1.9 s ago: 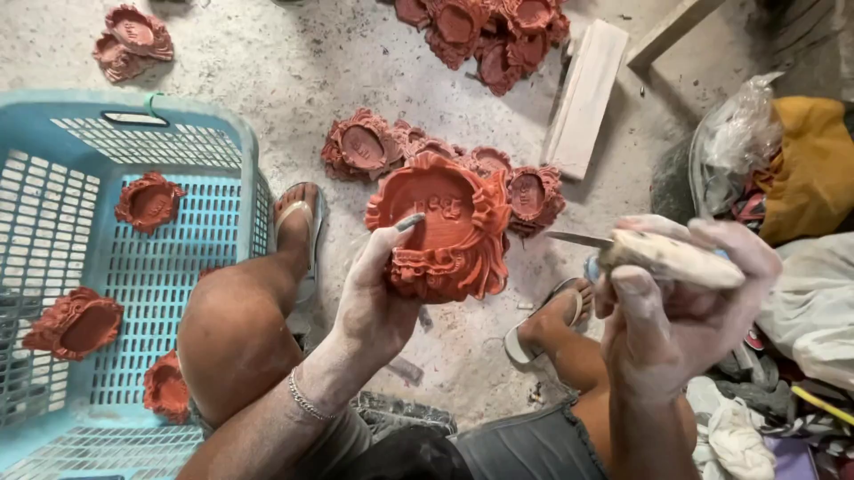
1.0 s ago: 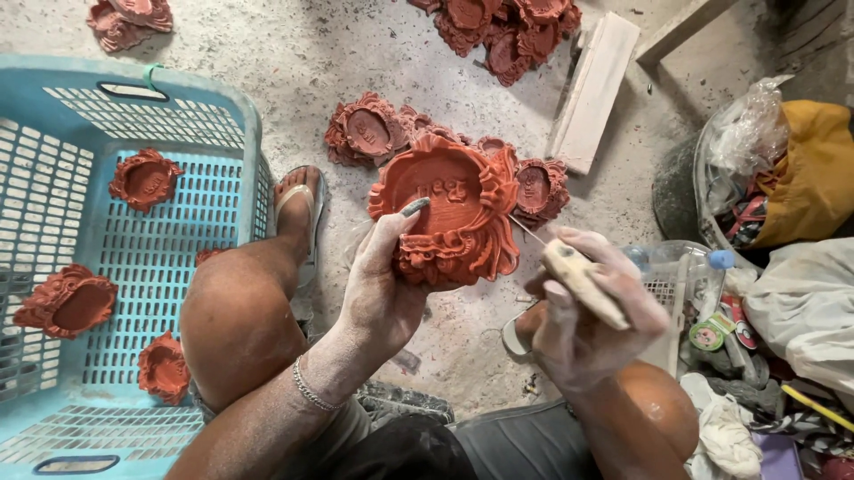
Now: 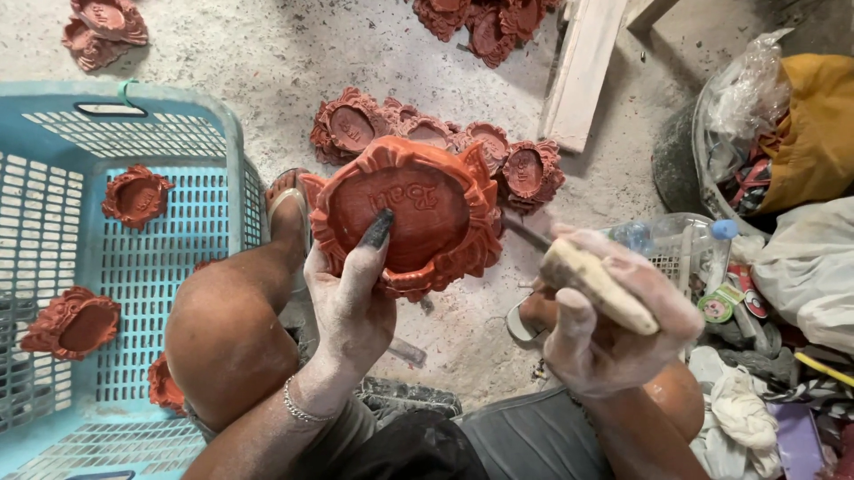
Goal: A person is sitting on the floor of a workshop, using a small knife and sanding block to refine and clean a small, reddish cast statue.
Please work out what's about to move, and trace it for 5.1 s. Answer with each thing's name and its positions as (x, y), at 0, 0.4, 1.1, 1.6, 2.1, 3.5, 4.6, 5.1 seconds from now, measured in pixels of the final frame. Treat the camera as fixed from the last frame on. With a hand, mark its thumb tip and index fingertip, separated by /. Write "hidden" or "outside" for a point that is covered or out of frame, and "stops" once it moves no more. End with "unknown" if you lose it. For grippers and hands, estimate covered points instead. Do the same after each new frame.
red cast ornamental ashtray: (403, 216) (405, 210) (407, 210) (416, 215) (428, 233) (453, 257) (478, 276) (446, 238)
small knife with cream handle: (587, 277) (597, 286) (550, 275) (579, 298) (654, 242) (654, 277) (648, 277) (716, 270)
left hand: (381, 227)/(370, 192) (372, 220)/(354, 178) (371, 220)/(363, 188) (382, 218)/(396, 197) (403, 234)/(402, 194) (449, 282)/(435, 245) (471, 294)/(465, 262) (425, 250)/(417, 213)
right hand: (574, 299)/(630, 275) (593, 308)/(640, 286) (536, 296)/(579, 281) (567, 309)/(609, 304) (674, 252)/(690, 229) (636, 288)/(693, 270) (629, 285)/(692, 274) (723, 284)/(764, 246)

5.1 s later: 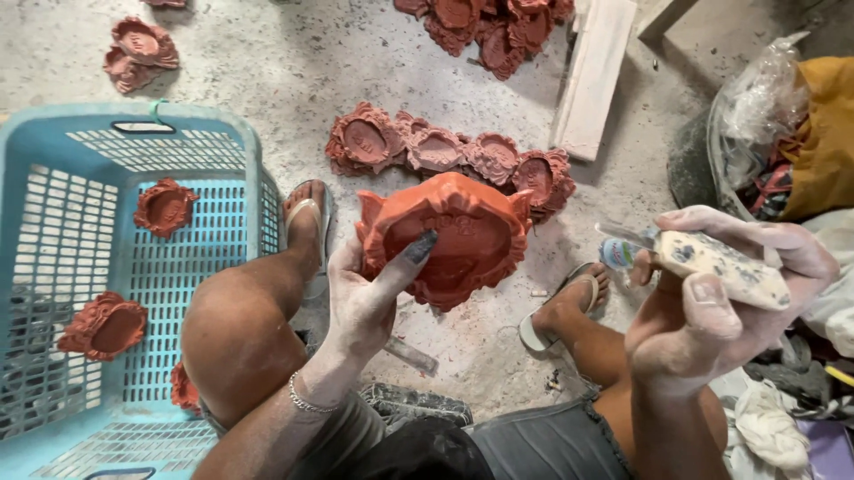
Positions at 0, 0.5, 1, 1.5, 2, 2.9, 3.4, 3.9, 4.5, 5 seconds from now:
red cast ornamental ashtray: (444, 237) (428, 202) (415, 199) (421, 205) (411, 194) (460, 212) (470, 233) (453, 254) (440, 239) (439, 258)
small knife with cream handle: (705, 263) (647, 239) (546, 250) (510, 292) (548, 270) (653, 240) (627, 273) (554, 273) (522, 290) (607, 265)
left hand: (424, 248)/(416, 214) (393, 206)/(403, 184) (370, 203)/(400, 194) (377, 210)/(402, 199) (383, 210)/(398, 191) (433, 253)/(468, 239) (460, 263)/(454, 233) (447, 258)/(434, 223) (419, 207)/(410, 189) (401, 209)/(418, 209)
right hand: (711, 276)/(754, 238) (649, 243)/(682, 203) (542, 260)/(562, 234) (492, 308)/(522, 290) (561, 289)/(579, 259) (681, 232)/(693, 208) (641, 243)/(650, 218) (502, 282)/(503, 218) (478, 295)/(486, 233) (626, 231)/(607, 204)

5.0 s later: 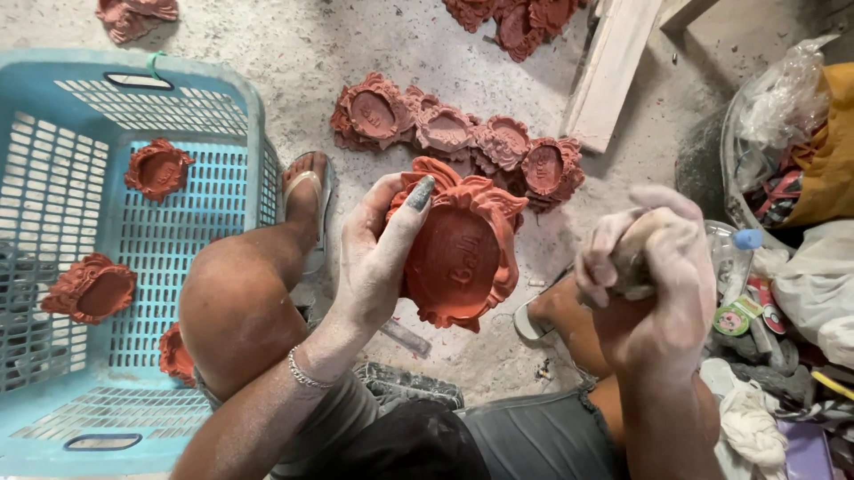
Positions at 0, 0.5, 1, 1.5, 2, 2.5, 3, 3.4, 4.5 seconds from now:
red cast ornamental ashtray: (456, 244) (454, 261) (455, 264) (429, 271) (430, 256) (455, 237) (474, 249) (478, 212) (454, 226)
small knife with cream handle: (634, 264) (660, 267) (611, 275) (665, 241) (640, 244) (576, 254) (566, 260) (565, 250) (652, 224)
left hand: (422, 190)/(437, 192) (437, 199)/(465, 196) (439, 204)/(462, 208) (445, 220)/(490, 257) (425, 202)/(497, 215) (484, 244)/(444, 174) (500, 308)/(454, 163) (483, 236)/(462, 200) (411, 189)/(415, 180)
right hand: (659, 230)/(640, 201) (662, 295)/(721, 261) (598, 307)/(658, 271) (682, 265)/(721, 236) (656, 268)/(693, 234) (542, 237)/(551, 210) (519, 259)/(519, 220) (534, 237)/(542, 194) (658, 233)/(697, 213)

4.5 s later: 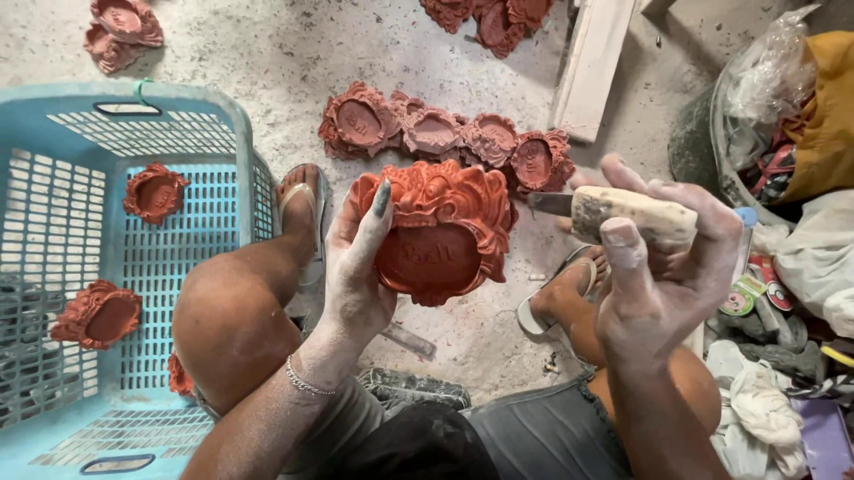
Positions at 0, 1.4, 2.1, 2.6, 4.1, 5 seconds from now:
red cast ornamental ashtray: (432, 229) (427, 225) (413, 221) (409, 215) (332, 190) (325, 166)
small knife with cream handle: (617, 213) (576, 224) (619, 217) (551, 277) (468, 279) (471, 294)
long gray sanding block: (408, 340) (408, 340) (408, 340) (408, 340) (408, 340) (407, 225)
left hand: (385, 197)/(390, 187) (380, 211)/(374, 202) (351, 200)/(352, 197) (340, 194)/(341, 177) (249, 183)/(266, 146) (236, 176)/(259, 143)
right hand: (622, 222)/(659, 199) (572, 241)/(607, 228) (617, 228)/(663, 210) (524, 298)/(568, 274) (460, 274)/(472, 269) (419, 229)/(427, 214)

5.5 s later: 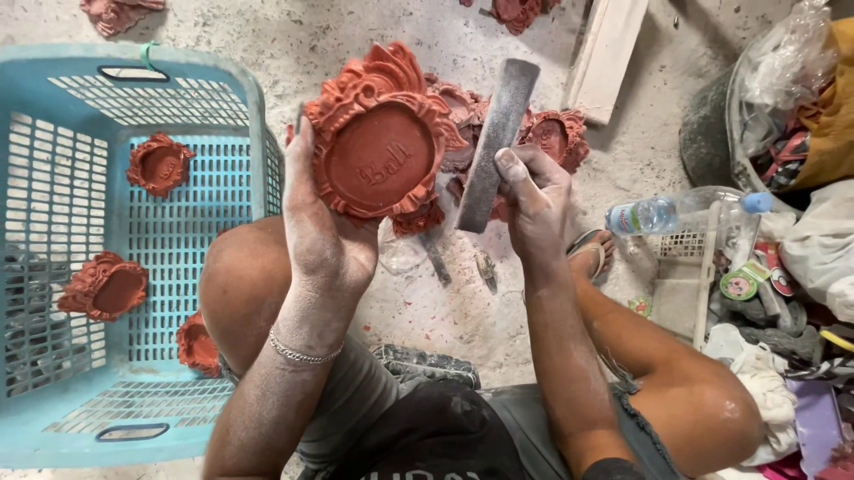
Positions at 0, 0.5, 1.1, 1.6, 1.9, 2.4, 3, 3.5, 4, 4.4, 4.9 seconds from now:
red cast ornamental ashtray: (380, 137) (418, 159) (422, 167) (427, 169) (448, 160) (391, 159) (350, 142) (325, 154) (334, 154) (340, 149) (360, 163)
long gray sanding block: (496, 144) (565, 131) (554, 175) (514, 196) (556, 213) (453, 252) (375, 255) (371, 216) (382, 253) (384, 241) (366, 274)
left hand: (305, 129)/(323, 103) (359, 135)/(366, 119) (378, 136)/(376, 123) (362, 130)/(372, 124) (405, 141)/(360, 98) (402, 153)/(360, 143) (338, 148)/(313, 103) (311, 165)/(266, 108) (341, 182)/(235, 166) (338, 164)/(230, 160) (293, 150)/(346, 103)
right hand: (503, 156)/(499, 167) (536, 155)/(532, 144) (554, 156)/(559, 128) (496, 180)/(491, 190) (482, 186)/(489, 190) (408, 230)/(433, 207) (403, 265)/(394, 226) (422, 211)/(405, 186) (413, 249)/(402, 196) (429, 237)/(409, 188) (406, 279)/(395, 220)

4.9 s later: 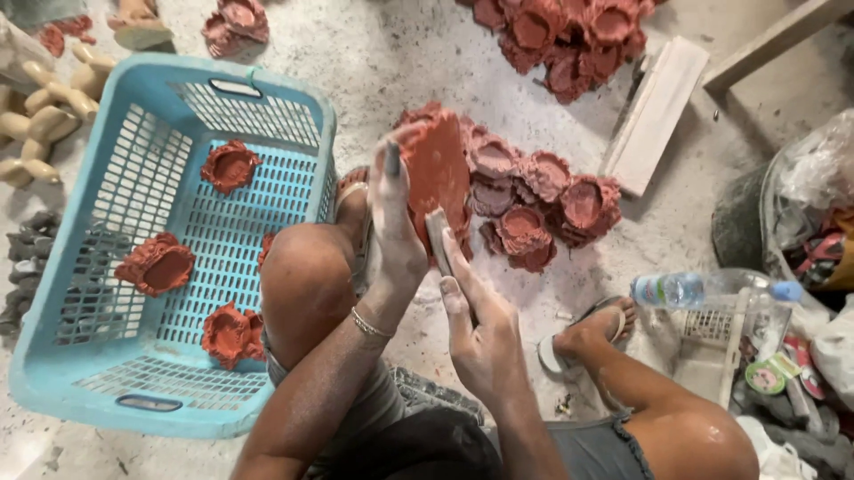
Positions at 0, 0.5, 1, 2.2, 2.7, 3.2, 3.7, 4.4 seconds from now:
red cast ornamental ashtray: (432, 180) (448, 171) (453, 190) (451, 196) (444, 192) (437, 189) (423, 180) (414, 184)
long gray sanding block: (444, 251) (474, 218) (464, 231) (500, 196) (482, 227) (476, 218) (459, 226) (450, 213)
left hand: (387, 158)/(428, 132) (462, 164)/(453, 136) (428, 154)/(440, 132) (399, 169)/(431, 138) (420, 208)/(379, 147) (398, 141)/(426, 126) (351, 174)/(399, 138) (376, 159)/(389, 120)
right hand: (450, 286)/(447, 235) (484, 231)/(465, 199) (462, 257)/(447, 226) (502, 219)/(501, 178) (487, 256)/(479, 227) (473, 254)/(472, 227) (466, 271)/(448, 254) (457, 235)/(453, 187)

